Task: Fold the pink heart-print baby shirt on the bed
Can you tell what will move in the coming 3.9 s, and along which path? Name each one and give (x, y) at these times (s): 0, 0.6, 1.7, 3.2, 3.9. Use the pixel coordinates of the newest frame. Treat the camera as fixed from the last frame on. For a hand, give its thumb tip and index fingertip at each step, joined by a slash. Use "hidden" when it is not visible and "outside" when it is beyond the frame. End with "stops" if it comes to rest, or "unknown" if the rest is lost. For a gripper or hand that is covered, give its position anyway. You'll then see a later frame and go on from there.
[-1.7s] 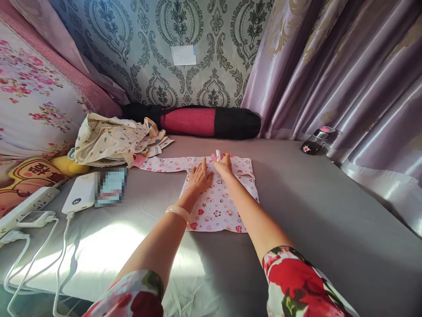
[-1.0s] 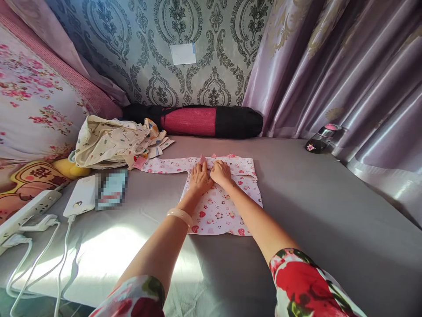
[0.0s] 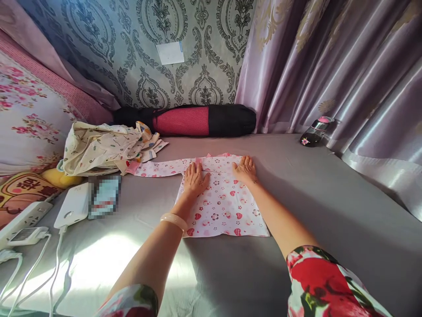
left hand: (207, 174)/(199, 164) (210, 175)/(206, 166) (210, 175)/(206, 166) (196, 172)/(194, 161) (177, 171)/(174, 165)
right hand: (235, 163)/(245, 157) (230, 163)/(231, 155) (220, 162)/(224, 154) (198, 164)/(196, 159) (185, 166)/(188, 160)

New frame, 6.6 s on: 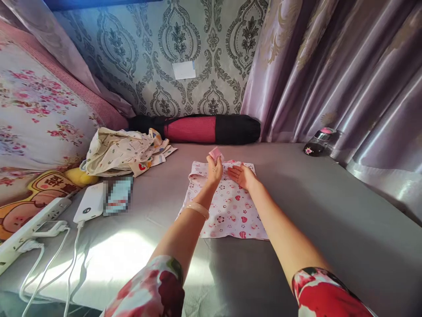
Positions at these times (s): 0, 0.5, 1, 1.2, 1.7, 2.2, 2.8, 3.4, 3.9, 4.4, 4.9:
left hand: (219, 157)/(218, 156) (198, 171)/(199, 161) (204, 176)/(204, 164) (206, 173)/(204, 165) unknown
right hand: (240, 165)/(232, 165) (236, 160)/(231, 164) (238, 167)/(239, 160) (241, 168)/(242, 160) (244, 169)/(243, 162) (227, 170)/(223, 164) (222, 172)/(222, 164) (237, 172)/(239, 165) (239, 172)/(238, 165) (234, 166)/(233, 163) (228, 170)/(228, 163)

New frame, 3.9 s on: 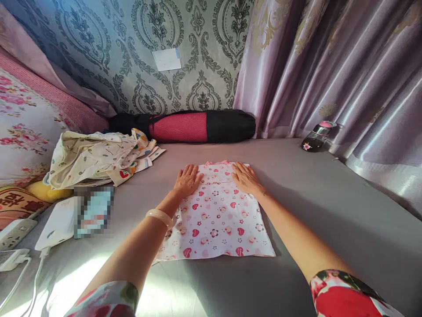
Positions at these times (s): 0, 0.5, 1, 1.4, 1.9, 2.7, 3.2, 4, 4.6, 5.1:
pink heart-print baby shirt: (218, 208) (217, 207) (218, 209) (217, 208) (216, 209) (218, 207) (216, 202) (217, 212) (213, 211) (214, 191)
left hand: (201, 175)/(197, 167) (205, 177)/(205, 167) (206, 178)/(206, 169) (205, 177)/(204, 167) (203, 177)/(204, 169) (205, 178)/(205, 169) (185, 182)/(178, 179) (176, 244)/(178, 224) (160, 247)/(170, 231) (174, 187)/(172, 186)
right hand: (233, 174)/(232, 166) (228, 167)/(227, 164) (222, 172)/(222, 164) (217, 171)/(216, 161) (206, 175)/(204, 166) (229, 173)/(230, 164) (248, 186)/(248, 173) (268, 240)/(249, 231) (263, 236)/(253, 232) (257, 186)/(258, 192)

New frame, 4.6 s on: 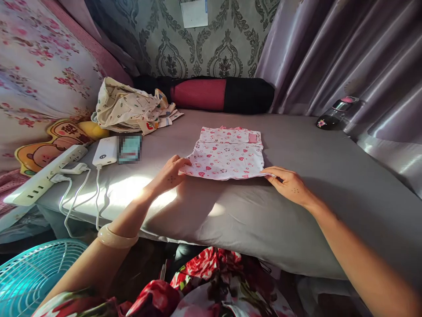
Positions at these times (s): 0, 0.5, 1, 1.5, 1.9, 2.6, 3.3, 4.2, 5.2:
pink heart-print baby shirt: (228, 154) (230, 141) stops
left hand: (184, 174)/(192, 166) (198, 131)/(195, 133) (202, 124)/(201, 128) (203, 124)/(202, 127) (203, 128)/(200, 131) (227, 136)/(227, 134) (224, 139)/(223, 133) (220, 139)/(212, 132) (212, 140)/(211, 134)
right hand: (266, 175)/(258, 174) (268, 141)/(267, 147) (261, 132)/(260, 137) (258, 131)/(260, 135) (258, 134)/(261, 137) (236, 133)/(234, 130) (228, 139)/(225, 132) (236, 140)/(242, 133) (240, 138)/(242, 132)

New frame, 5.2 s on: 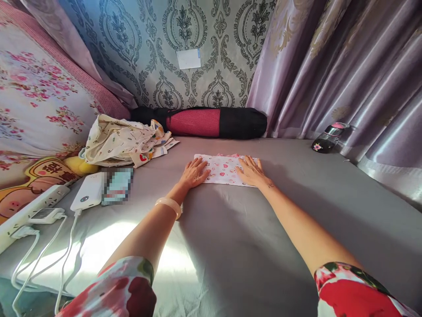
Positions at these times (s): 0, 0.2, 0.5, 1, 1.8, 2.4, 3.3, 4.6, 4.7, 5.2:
left hand: (209, 171)/(207, 163) (210, 172)/(208, 162) (210, 172)/(208, 163) (217, 168)/(212, 161) (219, 168)/(219, 161) (199, 169)/(199, 164) (192, 170)/(192, 165) (187, 167)/(190, 163) stops
right hand: (237, 168)/(239, 160) (233, 168)/(237, 160) (233, 169)/(236, 161) (226, 168)/(228, 161) (223, 168)/(221, 160) (221, 167)/(219, 161) (204, 164)/(207, 157) (193, 163)/(195, 157) (192, 164)/(194, 158) (191, 168)/(192, 162)

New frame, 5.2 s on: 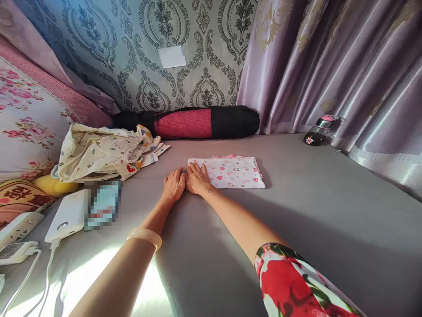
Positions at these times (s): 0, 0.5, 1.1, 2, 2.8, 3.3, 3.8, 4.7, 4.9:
left hand: (182, 175)/(185, 170) (190, 179)/(193, 170) (197, 182)/(195, 172) (198, 183)/(196, 173) (198, 183)/(196, 172) (197, 183)/(196, 173) (198, 184)/(198, 173) (203, 166)/(203, 161) (202, 166)/(203, 161)
right hand: (185, 175)/(186, 168) (196, 170)/(196, 162) (203, 169)/(204, 161) (219, 168)/(221, 161) (228, 169)/(229, 162) (232, 169)/(233, 162) (241, 168)/(245, 161) (246, 164)/(244, 157) (246, 164)/(243, 159)

